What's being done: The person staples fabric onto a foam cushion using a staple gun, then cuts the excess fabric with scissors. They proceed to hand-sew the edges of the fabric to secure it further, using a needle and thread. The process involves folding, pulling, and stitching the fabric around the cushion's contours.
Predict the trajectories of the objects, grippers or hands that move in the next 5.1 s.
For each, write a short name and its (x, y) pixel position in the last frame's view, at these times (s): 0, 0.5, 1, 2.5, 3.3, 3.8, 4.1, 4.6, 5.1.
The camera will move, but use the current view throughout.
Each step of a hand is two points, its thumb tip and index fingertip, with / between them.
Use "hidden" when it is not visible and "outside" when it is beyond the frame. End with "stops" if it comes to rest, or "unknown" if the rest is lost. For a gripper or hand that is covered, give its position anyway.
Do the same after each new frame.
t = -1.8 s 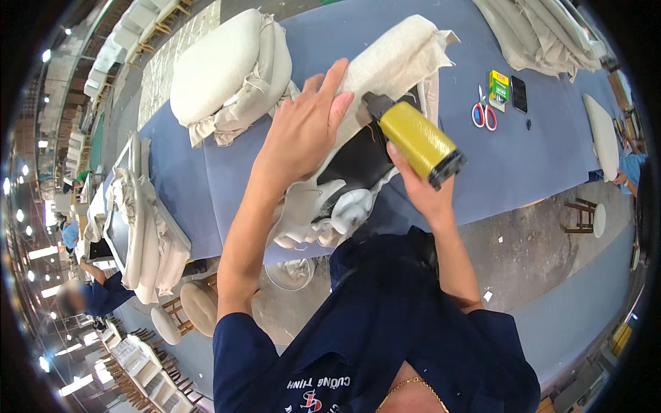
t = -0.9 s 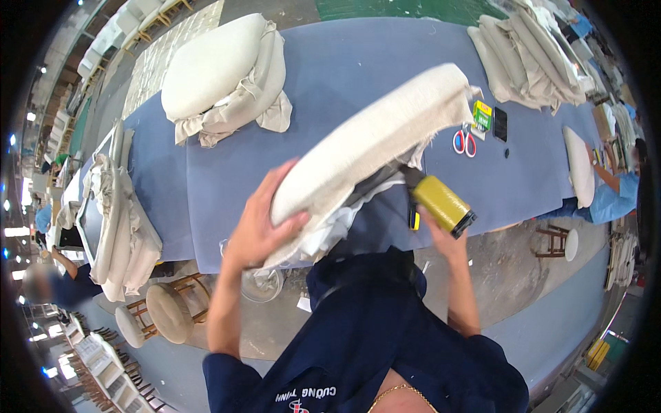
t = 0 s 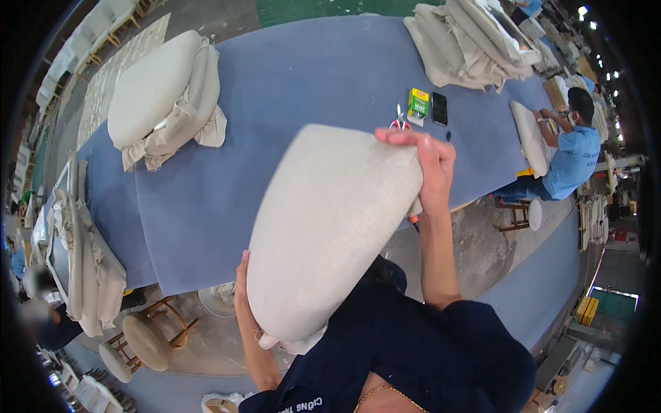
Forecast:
beige fabric seat cushion with black base: (330, 227) (268, 225) (262, 217) (262, 208) (252, 221) (251, 226) (249, 229) (286, 247) (275, 251)
red and white handled scissors: (399, 120) (399, 120) (399, 120) (399, 120) (399, 120) (408, 128) (405, 164) (389, 264) (369, 305)
left hand: (244, 257)/(264, 249) (290, 309)/(287, 304) (279, 204)/(276, 183) (207, 249)/(208, 250) (226, 284)/(236, 276) (278, 281)/(276, 276) (274, 290)/(274, 283) (329, 259)/(318, 252) (318, 259)/(305, 260)
right hand: (422, 136)/(390, 142) (324, 177)/(327, 167) (327, 199)/(330, 185) (303, 146)/(301, 152) (334, 199)/(334, 195) (410, 134)/(417, 128) unknown

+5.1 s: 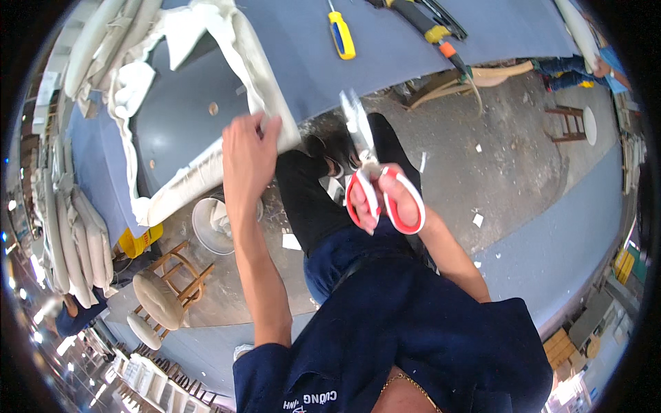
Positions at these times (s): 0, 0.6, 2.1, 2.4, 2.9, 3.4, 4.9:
beige fabric seat cushion with black base: (191, 114) (190, 124) (175, 144) (179, 155) (170, 147) (170, 147) (160, 142)
red and white handled scissors: (374, 176) (325, 208) (313, 183) (322, 155) (329, 155) (343, 154) (315, 120)
left hand: (280, 118)/(261, 128) (270, 161)/(263, 142) (275, 157)/(269, 159) (270, 153)/(266, 156) (248, 206)/(248, 203) (286, 110)/(250, 79) (240, 124)/(235, 126)
right hand: (381, 172)/(367, 205) (329, 197)/(336, 238) (326, 150)/(330, 198) (324, 116)/(332, 164) (337, 121)/(336, 166) (342, 124)/(341, 163) (311, 83)/(322, 129)

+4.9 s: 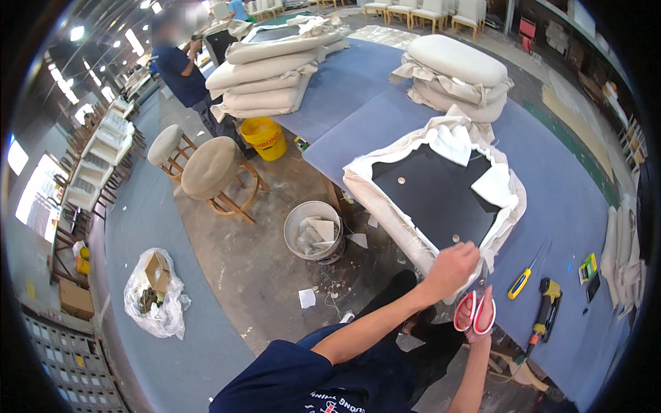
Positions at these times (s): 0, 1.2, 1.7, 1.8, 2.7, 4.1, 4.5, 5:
beige fabric seat cushion with black base: (439, 196) (454, 207) (463, 219) (463, 224) (462, 219) (472, 242) (472, 243) (468, 239)
red and white handled scissors: (477, 301) (529, 301) stops
small fabric scrap: hidden hidden (463, 298) (465, 300) (384, 263) hidden hidden hidden
left hand: (471, 262)/(470, 259) (441, 302)/(454, 279) (452, 301)/(456, 288) (455, 305)/(460, 294) (376, 268)/(378, 256) (483, 321)/(504, 317) (475, 313)/(487, 314) (475, 312)/(485, 312)
right hand: (494, 287)/(471, 308) (526, 308)/(530, 307) (467, 311)/(471, 302) (465, 309)/(467, 301) (450, 292)/(463, 279) (484, 323)/(496, 316) (480, 323)/(492, 313) (475, 317)/(487, 308)

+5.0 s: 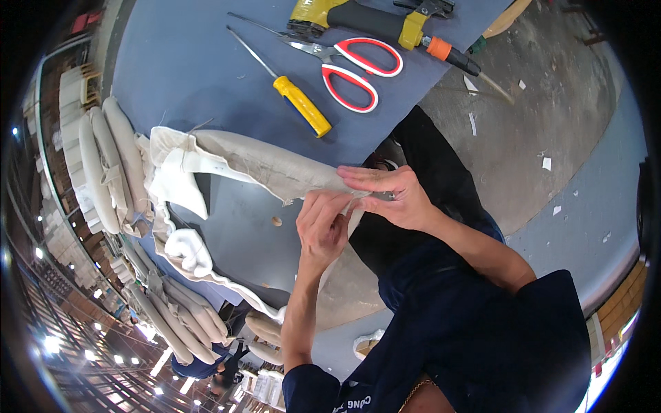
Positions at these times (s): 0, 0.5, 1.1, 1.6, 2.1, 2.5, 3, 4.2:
beige fabric seat cushion with black base: (248, 222) (254, 224) (245, 229) (246, 224) (245, 226) (252, 236) (258, 229) (270, 223)
yellow pneumatic staple gun: (367, 18) (367, 18) (367, 18) (367, 18) (367, 18) (367, 18) outside (407, 180)
left hand: (352, 203)/(349, 196) (341, 198)/(338, 181) (347, 198)/(341, 197) (344, 189)/(335, 190) (344, 175)/(338, 175) (348, 164)/(339, 163) (348, 148)/(340, 143) (348, 141)/(349, 133)
right hand: (360, 206)/(347, 182) (354, 201)/(344, 182) (355, 199)/(347, 185) (352, 194)/(344, 183) (351, 187)/(343, 164) (361, 160)/(351, 152) (368, 2)/outside (399, 183)/(407, 172)

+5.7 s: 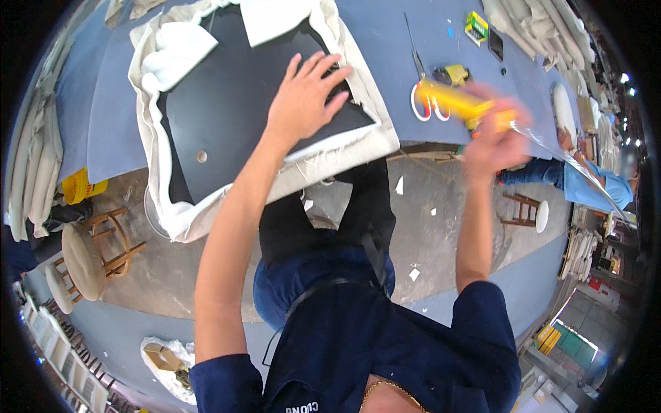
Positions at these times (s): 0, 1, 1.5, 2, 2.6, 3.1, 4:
beige fabric seat cushion with black base: (248, 108) (252, 104) (252, 87) (245, 101) (223, 104) (230, 107) (249, 105)
yellow-handled screwdriver: (501, 119) (443, 148) (460, 158) (368, 179) (410, 133) (377, 225) (403, 224)
left hand: (343, 92)/(349, 68) (331, 91)/(335, 71) (313, 100)/(315, 71) (182, 170)/(174, 162) (322, 163)/(321, 153) (336, 195)/(318, 166) (344, 156)/(343, 149)
right hand: (469, 98)/(471, 85) (417, 144)/(418, 135) (446, 151)/(441, 145) (364, 166)/(352, 172) (413, 114)/(399, 131) (365, 241)/(370, 245) (417, 250)/(421, 231)

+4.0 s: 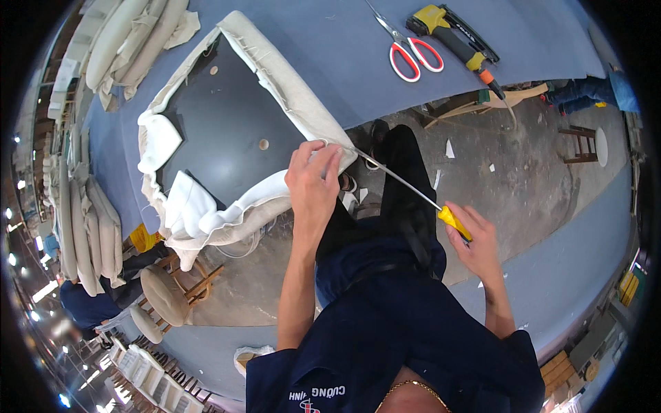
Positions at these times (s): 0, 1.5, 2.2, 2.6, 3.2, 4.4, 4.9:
beige fabric seat cushion with black base: (238, 139) (262, 146) (237, 133) (239, 134) (236, 136) (209, 103) outside
yellow-handled screwdriver: (429, 201) (429, 226) (415, 210) (406, 210) (403, 210) (359, 37) hidden
left hand: (338, 153)/(335, 146) (203, 66)/(187, 58) (340, 157)/(340, 152) (338, 154)/(337, 150) (340, 153)/(339, 149) (334, 152)/(330, 152) unknown
right hand: (449, 228)/(448, 206) (444, 254)/(448, 233) (429, 233)/(430, 212) (421, 233)/(424, 215) (410, 230)/(415, 222) (370, 103)/(367, 87) unknown

